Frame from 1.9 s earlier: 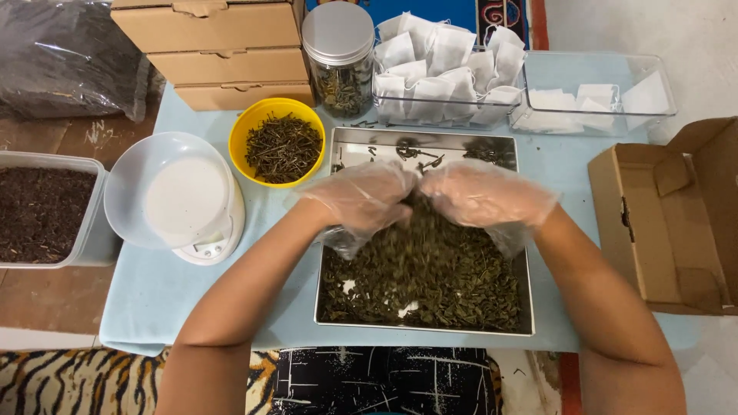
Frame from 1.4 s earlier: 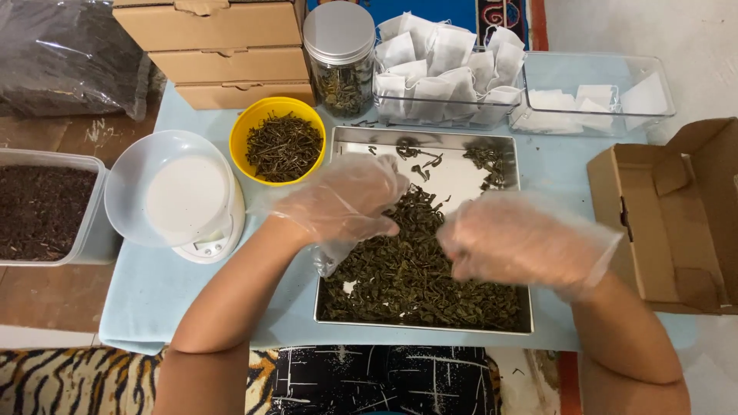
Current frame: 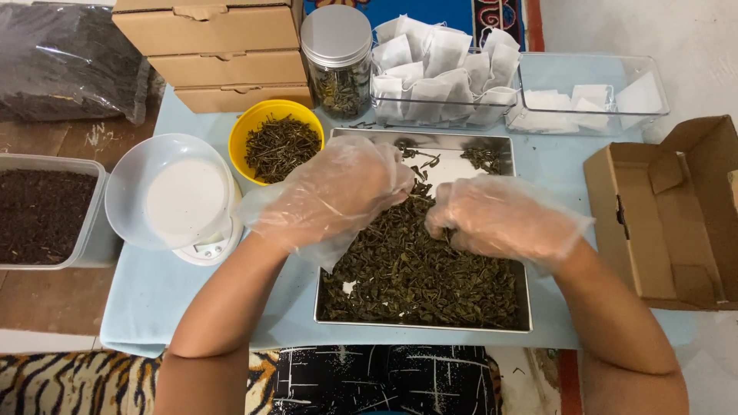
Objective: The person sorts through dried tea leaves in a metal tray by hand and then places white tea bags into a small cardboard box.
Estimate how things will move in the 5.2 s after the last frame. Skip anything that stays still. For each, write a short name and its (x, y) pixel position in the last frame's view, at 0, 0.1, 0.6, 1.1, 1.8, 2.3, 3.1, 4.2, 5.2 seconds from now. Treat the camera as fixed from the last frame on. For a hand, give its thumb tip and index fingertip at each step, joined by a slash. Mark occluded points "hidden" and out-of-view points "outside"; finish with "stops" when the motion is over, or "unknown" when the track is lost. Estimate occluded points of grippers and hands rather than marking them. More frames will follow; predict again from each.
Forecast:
small dried tea sprig: hidden (436, 219) (426, 188) (398, 175) hidden hidden hidden hidden hidden
left hand: (379, 173)/(374, 180) (391, 175)/(377, 180) (424, 170)/(404, 193) (404, 157)/(403, 183) (281, 133)/(269, 132) (421, 217)/(415, 193) (267, 127)/(263, 135) (405, 195)/(366, 208) (275, 154)/(274, 161)
right hand: (432, 219)/(435, 237) (439, 229)/(443, 231) (434, 191)/(431, 179) (434, 202)/(446, 184) (487, 231)/(475, 227) (434, 182)/(437, 187) (427, 241)/(415, 245) (409, 215)/(416, 213) (407, 190)/(412, 188)

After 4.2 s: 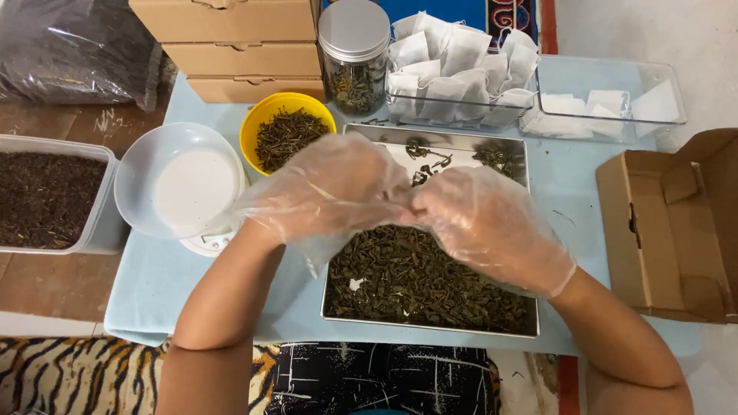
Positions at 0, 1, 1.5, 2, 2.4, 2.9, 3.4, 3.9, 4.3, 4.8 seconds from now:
left hand: (422, 196)/(381, 207) (289, 149)/(288, 156) (355, 180)/(349, 189) (357, 188)/(347, 191) (394, 200)/(372, 188) (395, 185)/(368, 184) (341, 170)/(314, 159) (428, 197)/(389, 190) (397, 175)/(372, 182) (297, 143)/(293, 141)
right hand: (423, 215)/(430, 214) (425, 190)/(431, 188) (395, 237)/(385, 230) (405, 226)/(405, 222) (418, 201)/(416, 195) (411, 203)/(409, 198) (426, 199)/(426, 204) (419, 192)/(425, 191) (418, 207)/(418, 197) (434, 207)/(432, 203)

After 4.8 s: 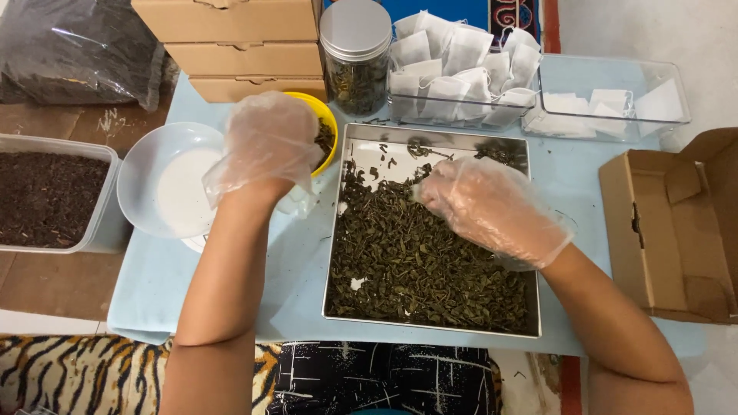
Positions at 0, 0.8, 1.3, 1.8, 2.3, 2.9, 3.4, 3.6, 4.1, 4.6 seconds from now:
small dried tea sprig: hidden hidden hidden hidden (425, 181) (433, 172) (411, 164) (398, 152) hidden hidden
left hand: (299, 142)/(295, 140) (398, 201)/(369, 203) (341, 158)/(333, 167) (327, 160)/(301, 153) (438, 201)/(403, 188) (433, 172)/(415, 165) (421, 151)/(414, 153) (404, 145)/(402, 150) (307, 100)/(268, 126) (373, 138)/(332, 144)
right hand: (436, 207)/(434, 203) (423, 198)/(417, 199) (421, 194)/(414, 196) (431, 208)/(424, 208) (432, 192)/(430, 190) (437, 180)/(439, 175) (437, 209)/(427, 165) (441, 210)/(424, 166) (450, 181)/(433, 165) (424, 205)/(384, 200)

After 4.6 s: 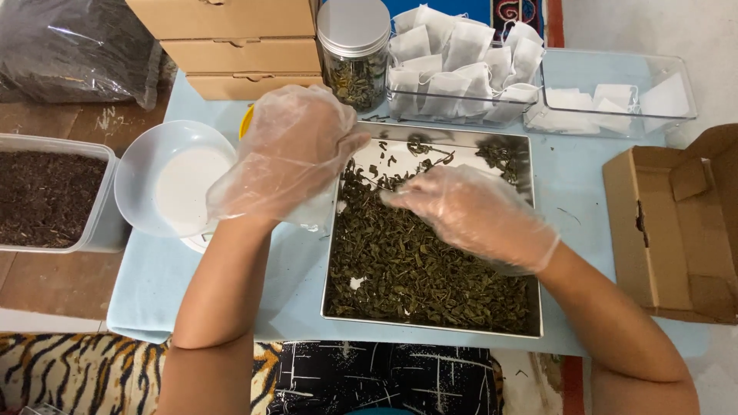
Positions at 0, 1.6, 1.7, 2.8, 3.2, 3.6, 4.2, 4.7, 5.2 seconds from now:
left hand: (371, 135)/(330, 142) (388, 175)/(372, 183) (404, 192)/(386, 199) (376, 181)/(362, 191) (393, 190)/(369, 197) (426, 184)/(395, 199) (316, 140)/(306, 147) (338, 114)/(302, 128) (369, 142)/(347, 130)
right hand: (424, 203)/(383, 198) (437, 199)/(440, 196) (436, 198)/(439, 195) (457, 189)/(442, 175) (440, 187)/(432, 192) (438, 189)/(442, 189) (429, 193)/(419, 188) (389, 229)/(359, 229) (394, 216)/(369, 210)

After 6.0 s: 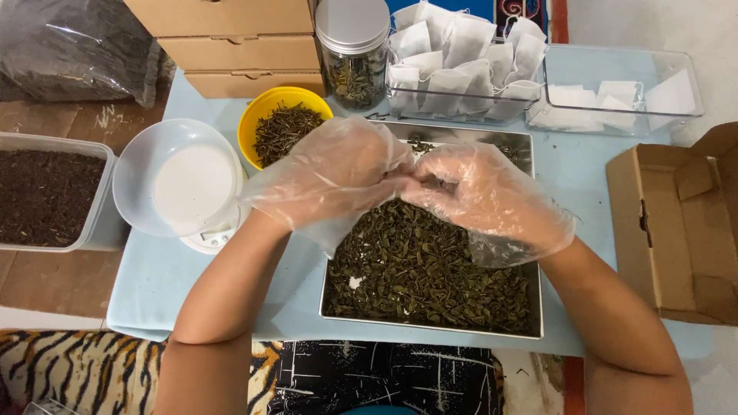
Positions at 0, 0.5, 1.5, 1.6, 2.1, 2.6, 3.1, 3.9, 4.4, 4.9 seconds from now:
left hand: (409, 181)/(388, 184) (287, 115)/(272, 128) (425, 180)/(395, 181) (427, 175)/(393, 183) (376, 168)/(354, 181) (289, 131)/(293, 136) (365, 160)/(364, 165) (287, 118)/(288, 115) (358, 159)/(364, 168) (396, 165)/(394, 171)
right hand: (400, 190)/(410, 189) (410, 210)/(389, 206) (417, 186)/(414, 185) (414, 185)/(414, 183) (416, 176)/(416, 175) (454, 172)/(456, 171) (455, 179)/(456, 173) (458, 194)/(461, 181) (454, 204)/(462, 190) (449, 205)/(454, 182)

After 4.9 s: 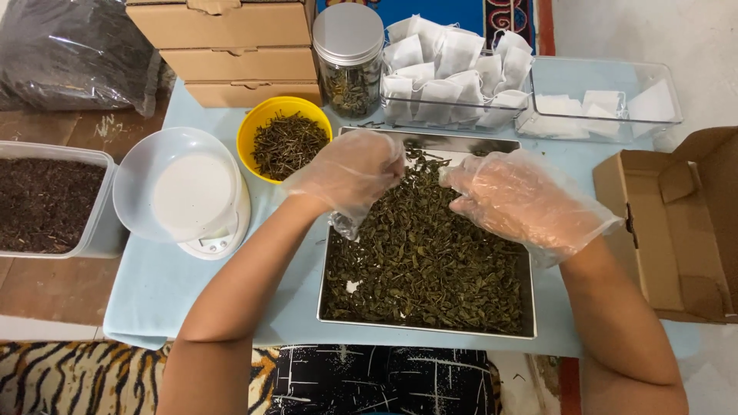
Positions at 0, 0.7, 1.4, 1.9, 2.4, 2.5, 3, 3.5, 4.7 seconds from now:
small dried tea sprig: hidden hidden hidden hidden hidden hidden hidden (421, 185) (428, 154)
left hand: (392, 171)/(390, 177) (391, 201)/(396, 208) (379, 221)/(398, 179) (390, 204)/(389, 202) (387, 205)/(388, 200) (383, 200)/(383, 197) (381, 192)/(379, 173) (424, 200)/(413, 188) (424, 159)/(414, 153)
right hand: (443, 209)/(448, 187) (475, 262)/(443, 183) (453, 220)/(446, 181) (434, 222)/(422, 223) (449, 202)/(444, 206) (434, 211)/(427, 219) (439, 193)/(427, 198) (433, 190)/(429, 191) (447, 185)/(449, 175)

